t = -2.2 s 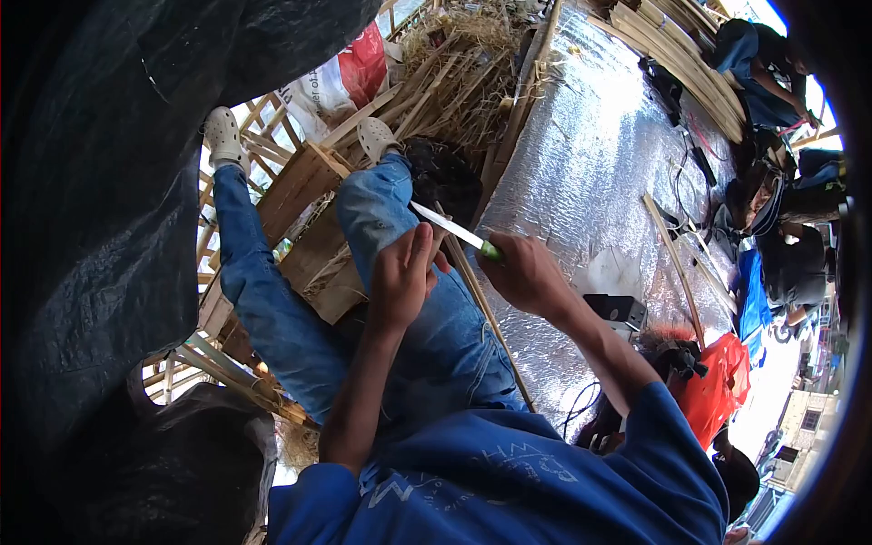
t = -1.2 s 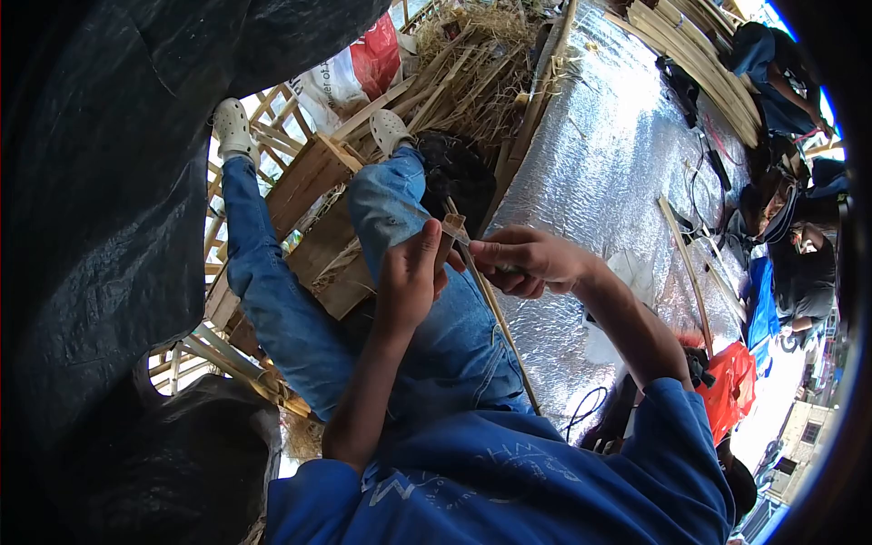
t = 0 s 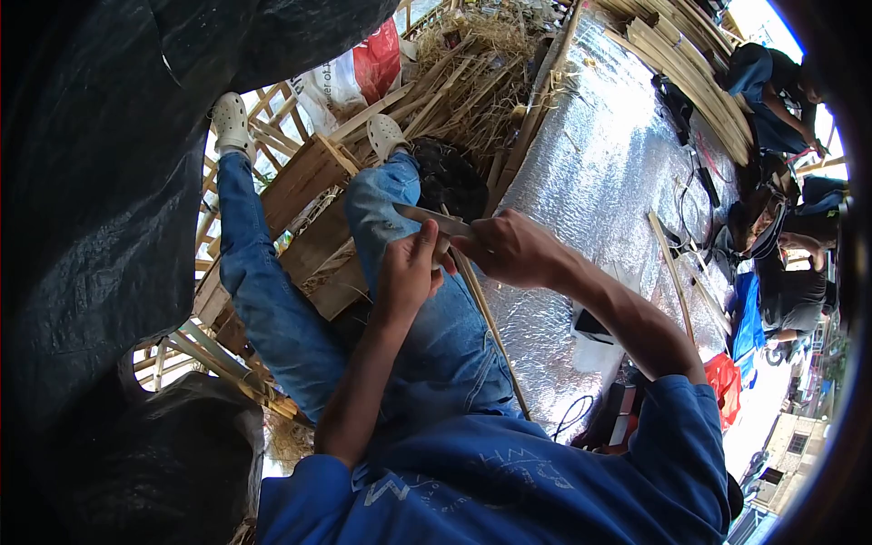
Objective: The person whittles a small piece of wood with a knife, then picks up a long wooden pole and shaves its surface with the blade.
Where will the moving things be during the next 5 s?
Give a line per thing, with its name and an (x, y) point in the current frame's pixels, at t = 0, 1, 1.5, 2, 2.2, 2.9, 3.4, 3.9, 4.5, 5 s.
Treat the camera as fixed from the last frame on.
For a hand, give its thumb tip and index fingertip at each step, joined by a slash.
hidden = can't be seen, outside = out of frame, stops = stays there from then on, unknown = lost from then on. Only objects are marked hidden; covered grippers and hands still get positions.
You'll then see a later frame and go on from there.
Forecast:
green-handled knife: (454, 226) (521, 190) (466, 247) (458, 260) (461, 265) (435, 297) (412, 314) (408, 334) (380, 373) (384, 369)
long wooden strip: (440, 248) (448, 256) (438, 263) (432, 262) (429, 264) (428, 289) (395, 331) (406, 316) (391, 359) (393, 359)
left hand: (430, 220)/(456, 244) (443, 256)/(456, 277) (445, 272)/(444, 272) (428, 262)/(441, 284) (424, 263)/(440, 280) (412, 296)/(437, 298) (378, 351)/(399, 344) (384, 350)/(400, 351) (373, 387)/(377, 382) (379, 388)/(377, 380)
right hand: (455, 237)/(490, 261) (528, 205)/(549, 233) (480, 253)/(482, 266) (472, 257)/(457, 253) (467, 271)/(462, 236) (443, 307)/(446, 256) (419, 324)/(418, 282) (413, 343)/(424, 330) (378, 378)/(399, 399) (384, 370)/(406, 390)

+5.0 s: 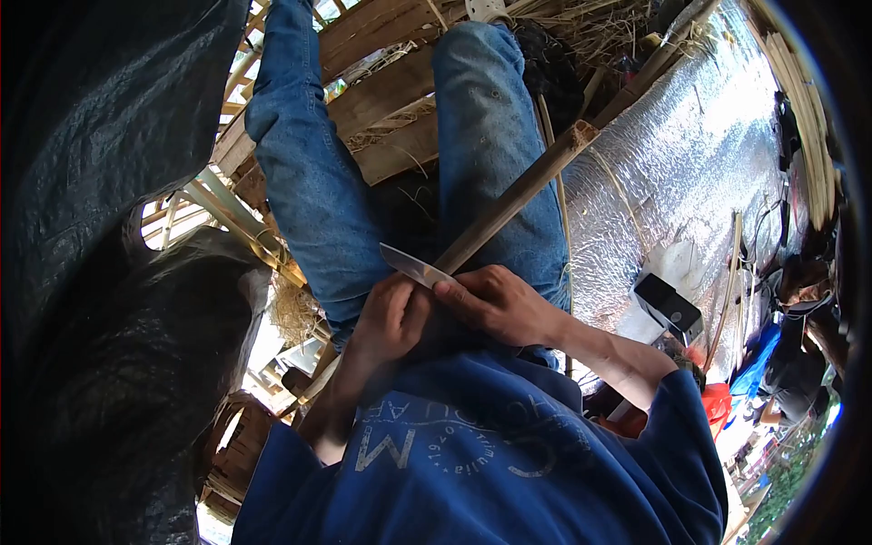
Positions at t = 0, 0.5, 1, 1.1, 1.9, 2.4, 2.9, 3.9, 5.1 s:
green-handled knife: (439, 279) (477, 235) (454, 273) (433, 294) (436, 287) (446, 285) (438, 283) (452, 280) (653, 182)
long wooden strip: (448, 263) (452, 263) (463, 253) (446, 267) (448, 269) (459, 268) (453, 265) (467, 266) (456, 274)
left hand: (421, 295)/(421, 285) (435, 281)/(436, 280) (428, 289)/(427, 285) (417, 298)/(417, 289) (416, 298)/(423, 293) (425, 297)/(432, 291) (424, 293)/(430, 291) (433, 294)/(440, 288) (439, 294)/(434, 302)
right hand: (442, 284)/(457, 311) (486, 241)/(491, 282) (468, 291)/(471, 299) (436, 302)/(446, 317) (439, 290)/(453, 326) (453, 290)/(466, 325) (442, 291)/(449, 323) (462, 284)/(472, 324) (652, 171)/(645, 203)

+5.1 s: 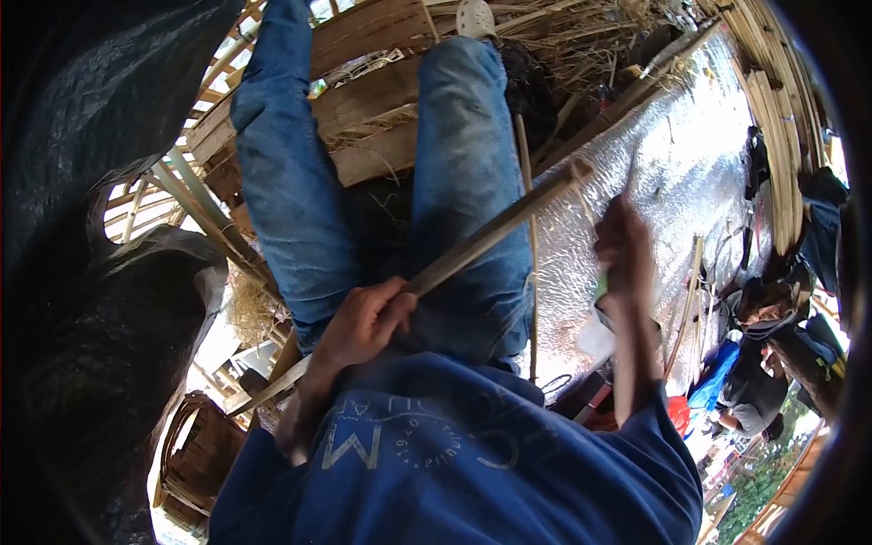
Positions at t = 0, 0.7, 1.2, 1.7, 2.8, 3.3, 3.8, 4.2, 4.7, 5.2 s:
green-handled knife: (624, 202) (428, 291) (477, 269) (453, 273) (474, 252) (495, 251) (526, 198) (547, 146) (574, 118) (546, 104)
long wooden strip: (429, 278) (438, 277) (439, 287) (439, 282) (483, 243) (490, 226) (525, 183) (507, 159) (487, 196) (487, 181)
left hand: (412, 297)/(406, 306) (405, 303)/(408, 297) (427, 302)/(423, 302) (422, 297)/(418, 297) (462, 256)/(470, 273) (482, 229)/(474, 259) (518, 181)/(511, 215) (539, 126)/(536, 149) (536, 156)/(536, 172) (502, 169)/(497, 193)
right hand: (624, 192)/(615, 221) (432, 299)/(439, 331) (491, 275)/(495, 317) (462, 284)/(467, 321) (483, 263)/(476, 301) (497, 292)/(524, 291) (549, 228)/(553, 240) (559, 168)/(561, 177) (580, 135)/(576, 149) (563, 120)/(564, 126)

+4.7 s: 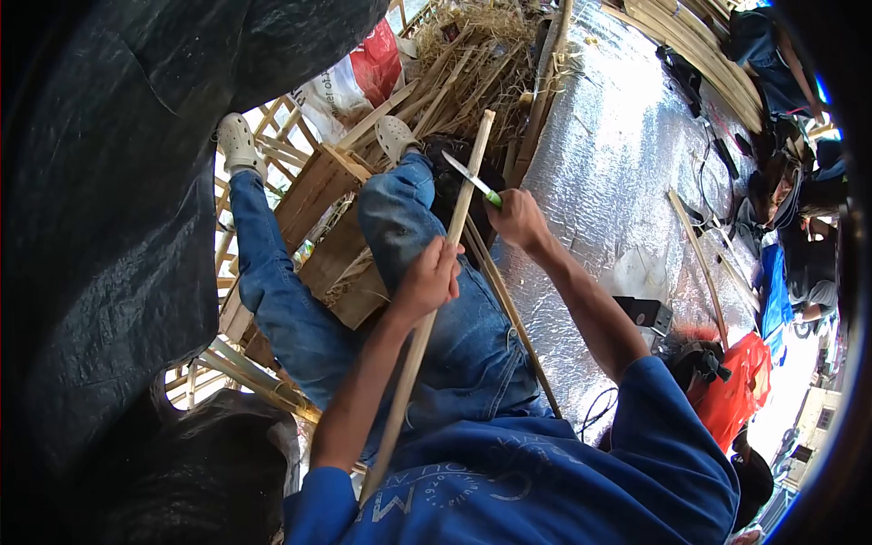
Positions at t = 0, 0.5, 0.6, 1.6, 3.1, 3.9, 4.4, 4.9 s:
green-handled knife: (481, 187) (458, 188) (461, 177) (458, 201) (436, 222) (443, 324) (449, 278) (450, 284)
long wooden strip: (433, 293) (432, 281) (434, 281) (429, 322) (420, 300) (431, 333) (432, 341) (435, 342)
left hand: (452, 244)/(463, 254) (437, 267)/(445, 285) (437, 272)/(448, 289) (422, 358)/(434, 378) (423, 293)/(432, 321) (438, 342)/(447, 351) (438, 349)/(442, 363) (438, 349)/(443, 362)
right hand: (492, 198)/(498, 209) (477, 193)/(483, 195) (476, 184)/(480, 186) (479, 214)/(485, 216) (451, 211)/(456, 217) (466, 322)/(461, 318) (472, 278)/(468, 279) (475, 267)/(479, 267)

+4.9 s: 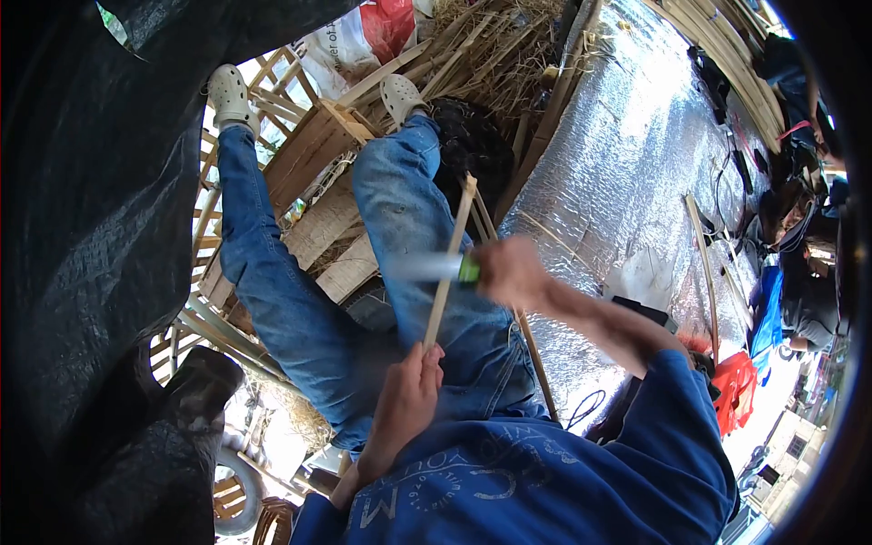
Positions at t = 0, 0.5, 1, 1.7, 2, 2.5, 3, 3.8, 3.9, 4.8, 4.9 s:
green-handled knife: (451, 267) (469, 199) (444, 281) (476, 239) (504, 175) (456, 316) (464, 246) (581, 173) (586, 181) (534, 218) (557, 221)
long wooden strip: (431, 335) (434, 338) (427, 333) (434, 333) (437, 334) (440, 337) (445, 347) (470, 372) (465, 372) (402, 356) (397, 358)
left hand: (434, 345)/(438, 357) (440, 350)/(439, 358) (433, 346)/(432, 354) (437, 354)/(438, 360) (440, 354)/(437, 359) (442, 356)/(441, 358) (450, 360)/(449, 361) (478, 385)/(486, 383) (473, 384)/(484, 381) (401, 358)/(428, 358) (398, 362)/(424, 363)
right hand: (480, 251)/(484, 252) (491, 204)/(496, 206) (473, 270)/(478, 268) (502, 234)/(496, 233) (527, 198)/(531, 204) (481, 290)/(482, 290) (488, 257)/(491, 253) (578, 192)/(583, 205) (579, 199)/(587, 220) (513, 232)/(544, 261) (530, 239)/(545, 259)

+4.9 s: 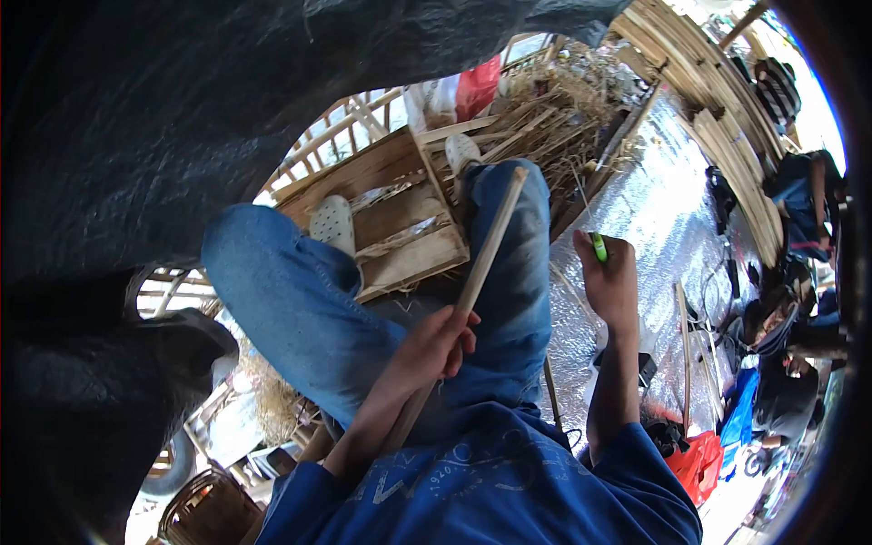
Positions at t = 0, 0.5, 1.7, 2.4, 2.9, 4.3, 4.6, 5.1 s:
green-handled knife: (593, 228) (639, 221) (464, 240) (468, 213) (498, 173) (548, 117) (480, 212) (519, 124)
long wooden strip: (461, 311) (445, 286) (459, 198) (447, 202) (444, 219) (441, 249) (452, 246) (445, 237)
left hand: (465, 309)/(477, 323) (443, 281)/(463, 293) (445, 206)/(463, 241) (432, 211)/(440, 246) (428, 232)/(438, 265) (428, 265)/(436, 293) (437, 268)/(445, 295) (435, 266)/(445, 281)
right hand: (578, 232)/(581, 253) (631, 245)/(633, 257) (497, 251)/(486, 227) (484, 215)/(483, 204) (508, 190)/(513, 185) (549, 131)/(553, 143) (502, 212)/(501, 204) (499, 133)/(490, 139)

